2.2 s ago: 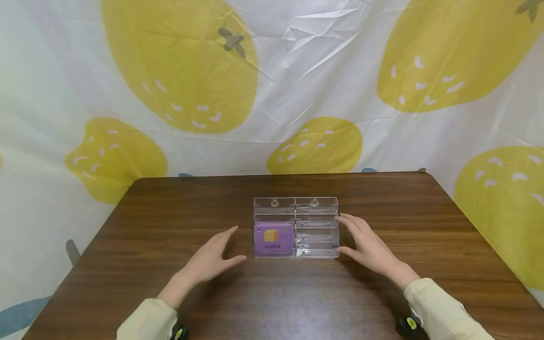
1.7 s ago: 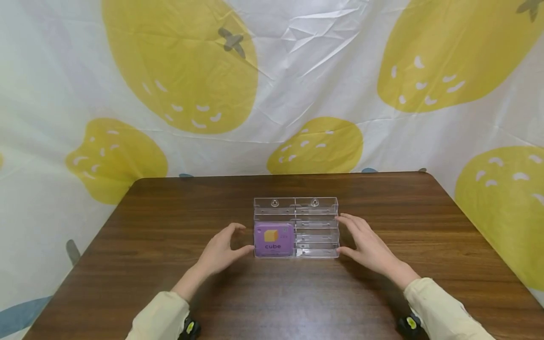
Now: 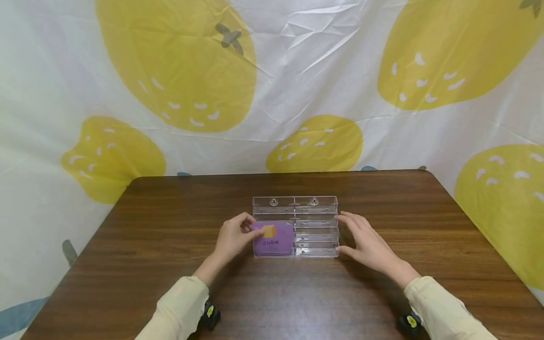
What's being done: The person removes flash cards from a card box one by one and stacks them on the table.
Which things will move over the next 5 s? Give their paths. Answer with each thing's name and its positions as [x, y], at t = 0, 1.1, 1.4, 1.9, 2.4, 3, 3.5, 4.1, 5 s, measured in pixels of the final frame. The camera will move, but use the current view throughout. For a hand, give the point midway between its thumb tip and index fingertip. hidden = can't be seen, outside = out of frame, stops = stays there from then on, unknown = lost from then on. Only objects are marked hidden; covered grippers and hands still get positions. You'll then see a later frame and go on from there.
purple cube flash card: [270, 237] [269, 227] [268, 229] [264, 237] [251, 247] [243, 263] [239, 278] [237, 291] [233, 302]
left hand: [263, 226] [258, 214] [256, 214] [252, 221] [240, 229] [235, 243] [232, 253] [232, 265] [227, 276]

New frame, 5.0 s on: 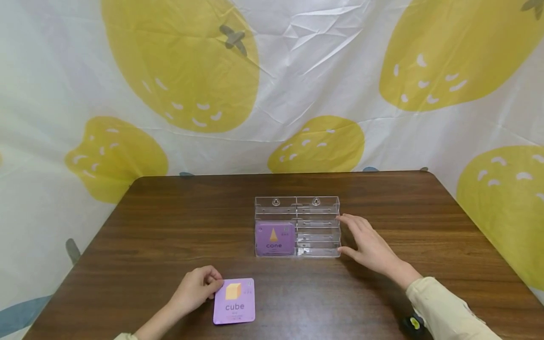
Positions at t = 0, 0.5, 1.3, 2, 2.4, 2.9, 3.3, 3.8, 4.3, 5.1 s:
left hand: [229, 276] [228, 276] [229, 276] [240, 260] [246, 247] [253, 237] [262, 229] stops

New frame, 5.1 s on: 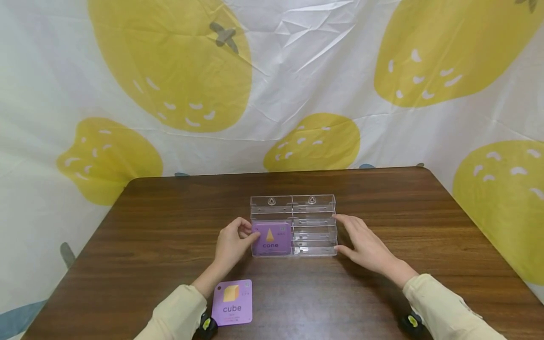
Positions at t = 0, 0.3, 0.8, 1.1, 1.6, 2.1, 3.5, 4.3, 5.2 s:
purple cone flash card: [270, 239] [271, 239] [270, 238] [269, 234] [268, 229] [266, 225] [245, 235] [234, 281] [230, 303]
left hand: [260, 228] [260, 229] [257, 225] [255, 223] [253, 219] [252, 216] [231, 226] [223, 261] [220, 281]

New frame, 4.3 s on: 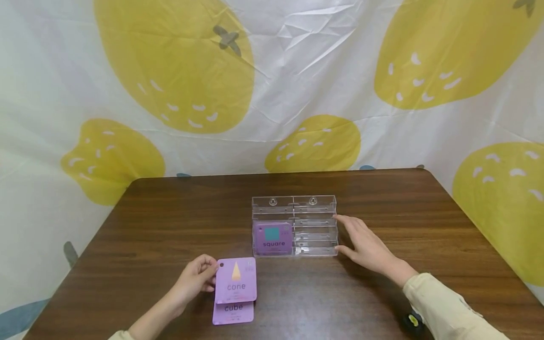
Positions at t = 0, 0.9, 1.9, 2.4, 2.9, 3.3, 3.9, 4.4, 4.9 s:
purple cone flash card: [235, 280] [232, 302] stops
left hand: [225, 260] [221, 280] [221, 277] [230, 258] [252, 243] [260, 232] [265, 228] [264, 226] [262, 224]

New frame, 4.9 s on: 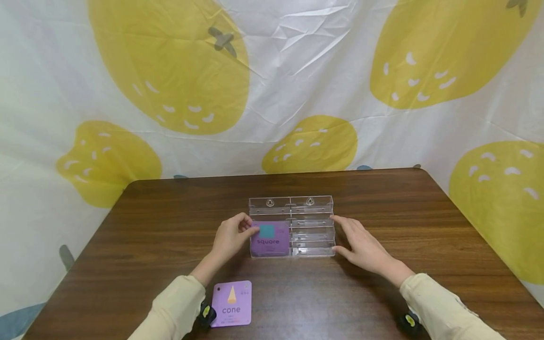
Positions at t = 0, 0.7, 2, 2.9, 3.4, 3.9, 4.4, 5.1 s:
purple square flash card: [268, 237] [267, 235] [261, 233] [231, 268] [219, 268] [218, 273] [225, 288] [231, 303]
left hand: [260, 225] [256, 220] [248, 219] [218, 250] [206, 250] [206, 255] [215, 264] [223, 277]

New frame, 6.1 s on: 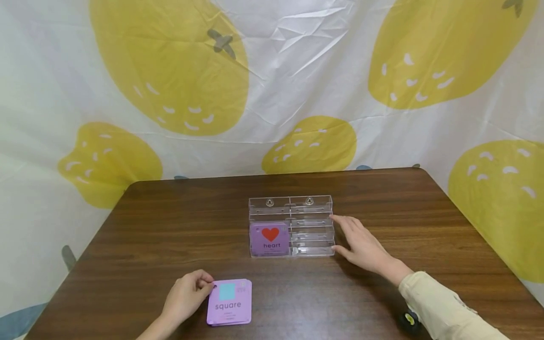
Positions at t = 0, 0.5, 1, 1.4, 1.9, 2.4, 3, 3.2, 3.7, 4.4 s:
left hand: [221, 278] [222, 278] [219, 276] [222, 267] [234, 252] [246, 243] [256, 233] [260, 231] [263, 228] [262, 225]

